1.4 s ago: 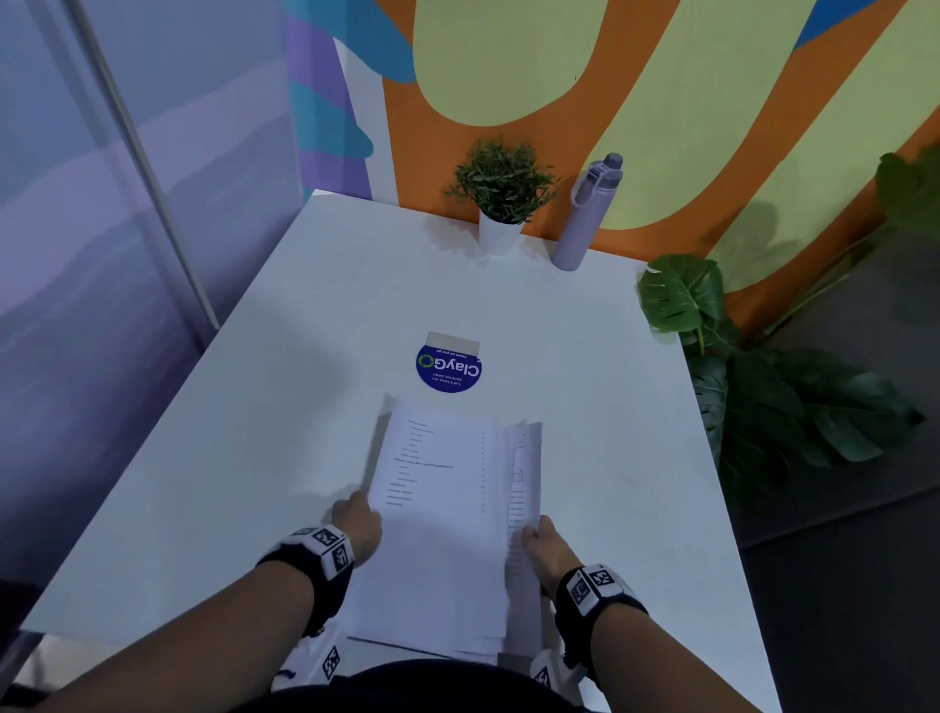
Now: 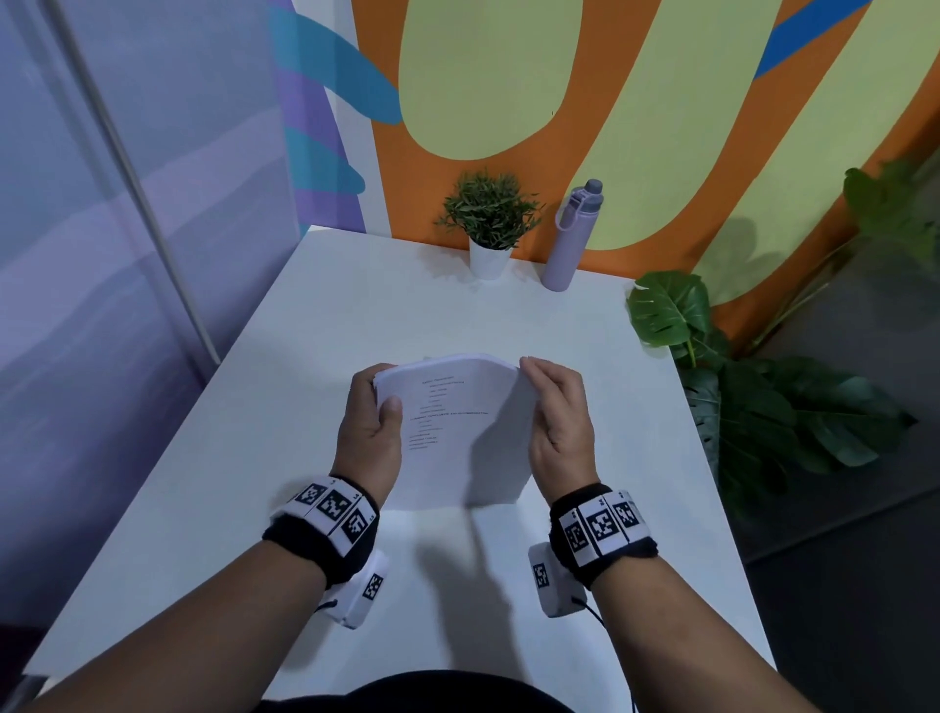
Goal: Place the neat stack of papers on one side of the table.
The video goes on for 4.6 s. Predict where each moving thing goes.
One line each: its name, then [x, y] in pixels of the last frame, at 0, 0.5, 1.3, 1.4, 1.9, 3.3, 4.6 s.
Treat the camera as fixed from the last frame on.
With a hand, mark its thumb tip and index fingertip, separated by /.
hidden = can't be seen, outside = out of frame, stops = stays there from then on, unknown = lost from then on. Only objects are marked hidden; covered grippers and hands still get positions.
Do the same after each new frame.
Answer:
stack of white printed papers: [455, 434] [462, 435] [464, 449] [463, 448] [456, 454] [461, 463] [466, 446]
left hand: [393, 397]/[399, 374] [388, 422]/[392, 389] [407, 405]/[398, 394] [414, 402]/[401, 396] [424, 407]/[410, 393] [389, 377]/[389, 380] [412, 419]/[392, 402]
right hand: [545, 404]/[527, 360] [541, 422]/[550, 378] [543, 427]/[556, 370] [537, 429]/[555, 378] [548, 421]/[541, 360] [550, 411]/[530, 400] [534, 438]/[541, 415]

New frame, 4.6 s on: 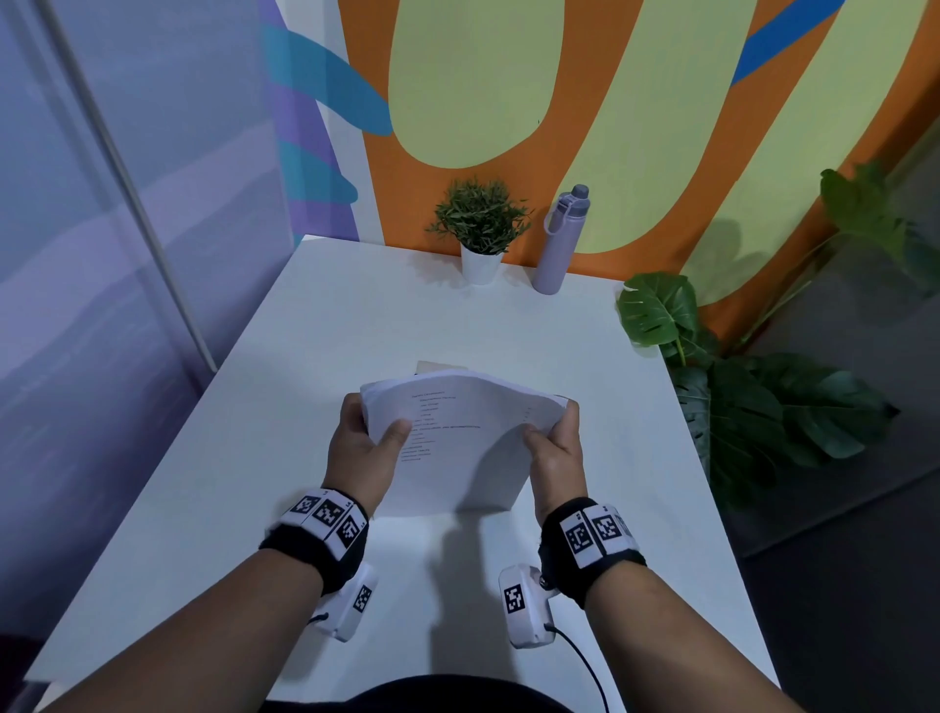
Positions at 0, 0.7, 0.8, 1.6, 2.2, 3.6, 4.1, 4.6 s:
stack of white printed papers: [458, 442] [458, 445] [459, 446] [464, 415] [461, 394] [357, 385] [353, 370] [357, 360]
left hand: [405, 417]/[385, 401] [413, 432]/[382, 399] [411, 434]/[383, 399] [408, 435]/[402, 424] [404, 428]/[401, 417] [295, 419]/[296, 419] [293, 396]/[292, 408] [299, 398]/[280, 391]
right hand: [524, 434]/[530, 411] [524, 431]/[529, 413] [524, 431]/[528, 412] [535, 437]/[539, 448] [535, 434]/[546, 450] [496, 506]/[494, 478] [465, 495]/[468, 459] [464, 497]/[466, 463]

